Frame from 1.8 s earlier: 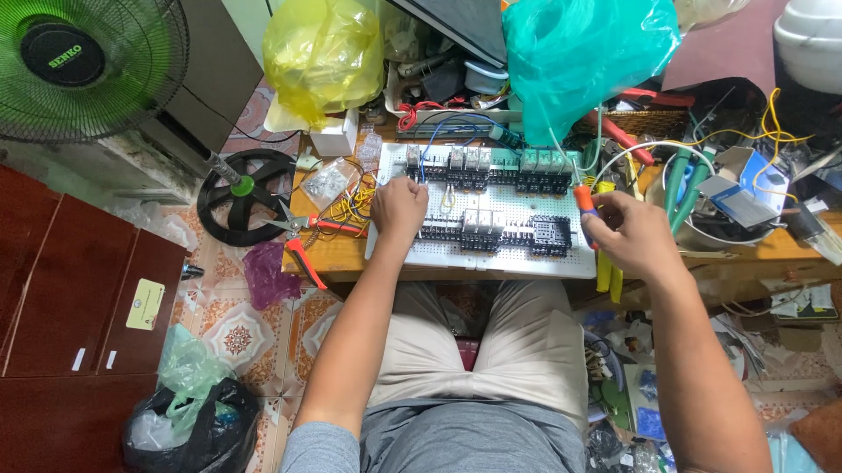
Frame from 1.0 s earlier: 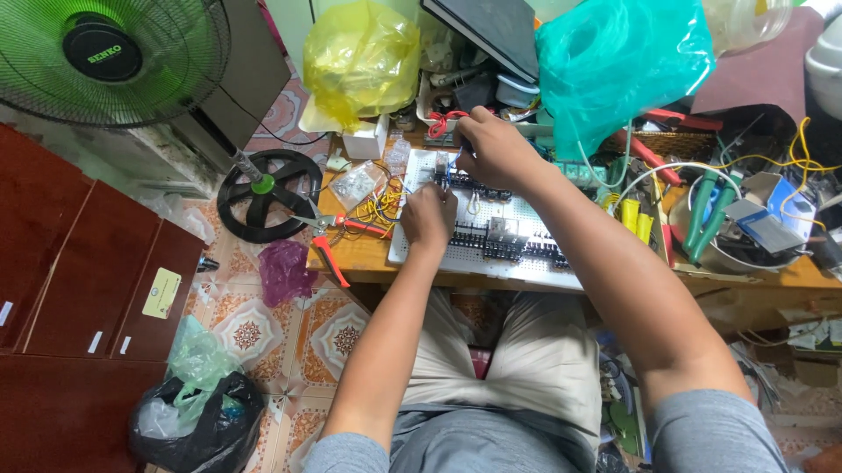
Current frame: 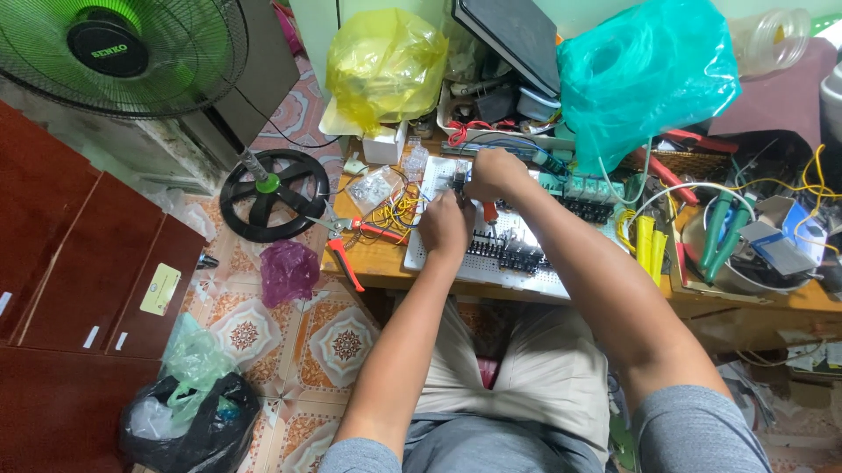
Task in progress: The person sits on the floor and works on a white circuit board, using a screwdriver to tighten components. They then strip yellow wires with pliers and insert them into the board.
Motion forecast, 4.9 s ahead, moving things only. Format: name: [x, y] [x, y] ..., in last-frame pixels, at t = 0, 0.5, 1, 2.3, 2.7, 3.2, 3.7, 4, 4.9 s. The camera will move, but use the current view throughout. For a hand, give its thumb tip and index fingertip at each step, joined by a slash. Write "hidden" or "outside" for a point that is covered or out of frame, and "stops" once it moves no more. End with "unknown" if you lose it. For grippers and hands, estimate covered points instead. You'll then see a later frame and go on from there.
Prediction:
orange and blue screwdriver: [488, 205] [455, 164] [494, 130] [475, 149] [472, 154] [469, 157] [471, 151] stops
thin blue wire: [449, 193] [435, 195] [422, 198] [457, 231] [422, 198] [422, 197] [418, 200] [417, 199] [412, 191]
right hand: [470, 191]/[480, 190] [435, 150]/[452, 147] [473, 126]/[495, 113] [467, 162]/[466, 144] [457, 151]/[460, 149] [456, 150]/[464, 146] [463, 161]/[463, 142] [468, 152]/[463, 140] [470, 156]/[463, 138]

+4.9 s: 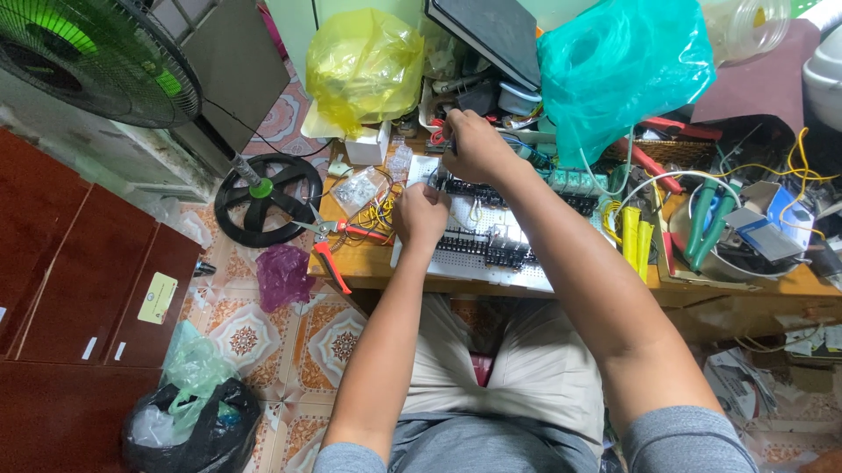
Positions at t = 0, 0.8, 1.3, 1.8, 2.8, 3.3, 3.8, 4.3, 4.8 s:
thin blue wire: [397, 193] [407, 200] [407, 199] [407, 198] [403, 204] [395, 213] stops

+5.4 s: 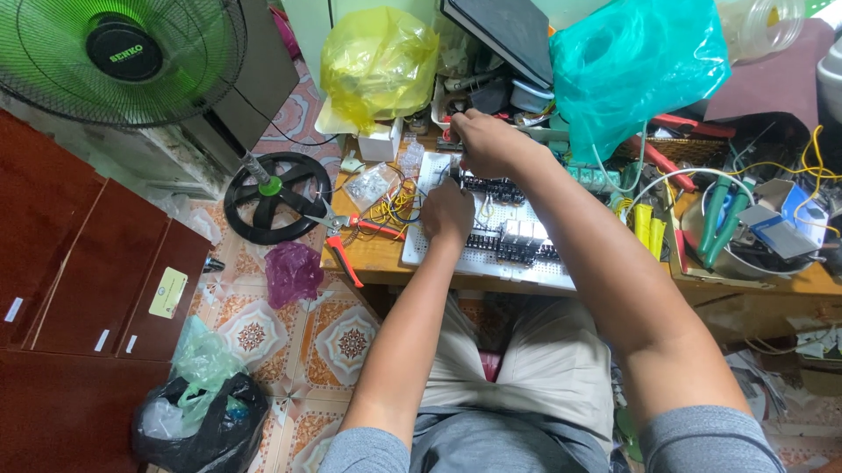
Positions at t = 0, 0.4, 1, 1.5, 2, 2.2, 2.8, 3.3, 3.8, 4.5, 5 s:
orange and blue screwdriver: [463, 155] [467, 150] [468, 159] [468, 145] [467, 163] [465, 162] [466, 135] [506, 131] [483, 142] [479, 139] [471, 144]
left hand: [463, 193]/[459, 200] [464, 194]/[459, 200] [464, 195]/[458, 201] [464, 194]/[460, 199] [463, 194]/[459, 199] [462, 193]/[457, 196] [466, 206]/[458, 209] [465, 196]/[461, 199] [467, 199]/[466, 197] [461, 198]/[462, 207] [449, 191]/[453, 184]
right hand: [463, 160]/[461, 144] [462, 157]/[462, 140] [458, 154]/[473, 140] [459, 164]/[472, 128] [457, 157]/[470, 146] [461, 164]/[472, 152] [455, 147]/[465, 128] [495, 118]/[512, 115] [469, 139]/[488, 128] [466, 139]/[481, 126] [455, 154]/[468, 135]

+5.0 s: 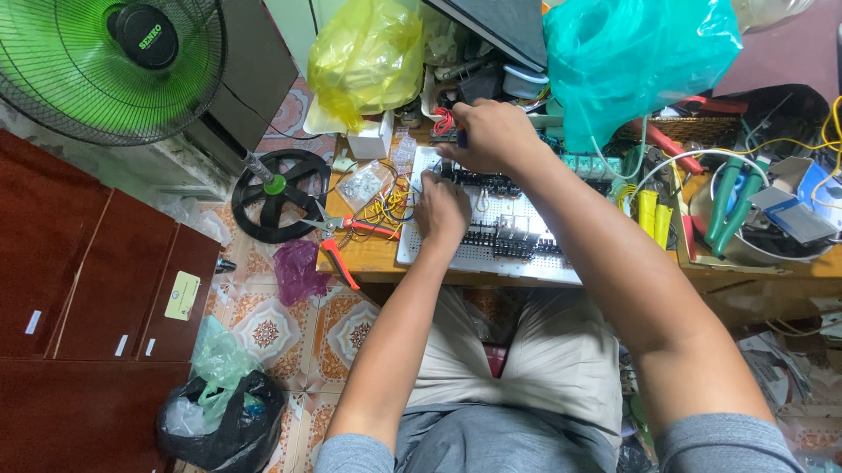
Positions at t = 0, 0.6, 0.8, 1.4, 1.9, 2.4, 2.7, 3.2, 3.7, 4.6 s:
right hand: [446, 151]/[459, 130] [449, 150]/[455, 127] [455, 139]/[459, 126] [446, 143]/[464, 134] [451, 136]/[462, 136] [451, 141]/[464, 135] [447, 144]/[463, 136] [463, 153]/[460, 132] [457, 149]/[462, 129] [463, 154]/[468, 124]

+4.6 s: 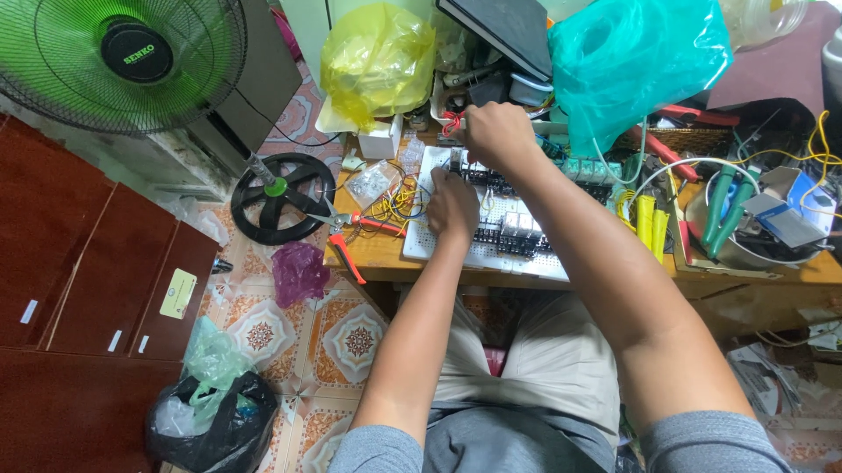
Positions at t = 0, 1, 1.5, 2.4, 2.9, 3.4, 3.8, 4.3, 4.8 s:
left hand: [465, 187]/[456, 191] [464, 183]/[457, 189] [466, 186]/[455, 188] [465, 184]/[458, 188] [466, 186]/[458, 191] [469, 194]/[463, 197] [465, 197]/[464, 203] [468, 195]/[462, 193] [466, 196]/[465, 208]
right hand: [472, 155]/[477, 126] [470, 157]/[470, 127] [470, 152]/[477, 129] [459, 156]/[464, 130] [464, 162]/[471, 126] [464, 149]/[476, 126] [465, 148]/[472, 123] [472, 152]/[472, 125] [466, 136]/[484, 146]

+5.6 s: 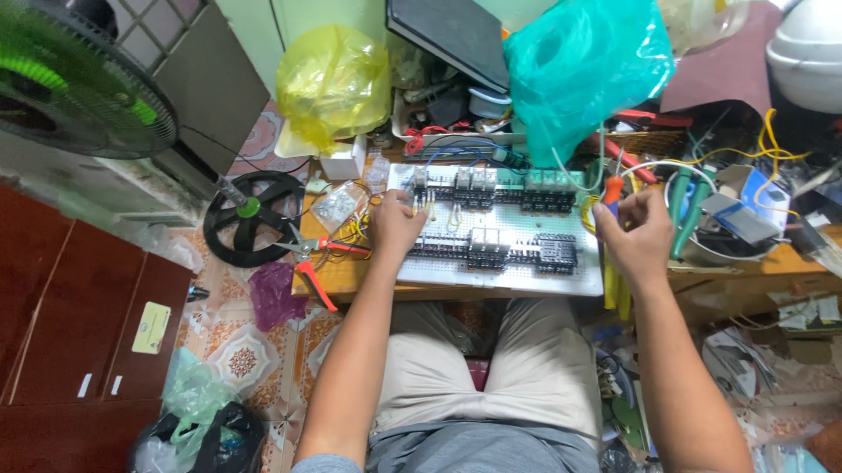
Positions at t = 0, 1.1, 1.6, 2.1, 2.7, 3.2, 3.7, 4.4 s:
orange and blue screwdriver: [610, 197] [598, 221] stops
short yellow wire: hidden hidden [372, 217] [393, 227] [354, 188] [460, 298] [480, 328] [443, 299]
left hand: [427, 215]/[410, 203] [335, 210]/[339, 205] [374, 221]/[379, 217] [393, 228]/[395, 228] [356, 191]/[359, 182] [460, 287]/[464, 275] [487, 306]/[492, 300] [433, 292]/[439, 282]
right hand: [601, 205]/[626, 204] [616, 246]/[623, 250] [617, 248]/[618, 253] [619, 251]/[620, 255] [626, 250]/[627, 255] [499, 309]/[508, 277] [503, 309]/[500, 307] [515, 306]/[515, 292]

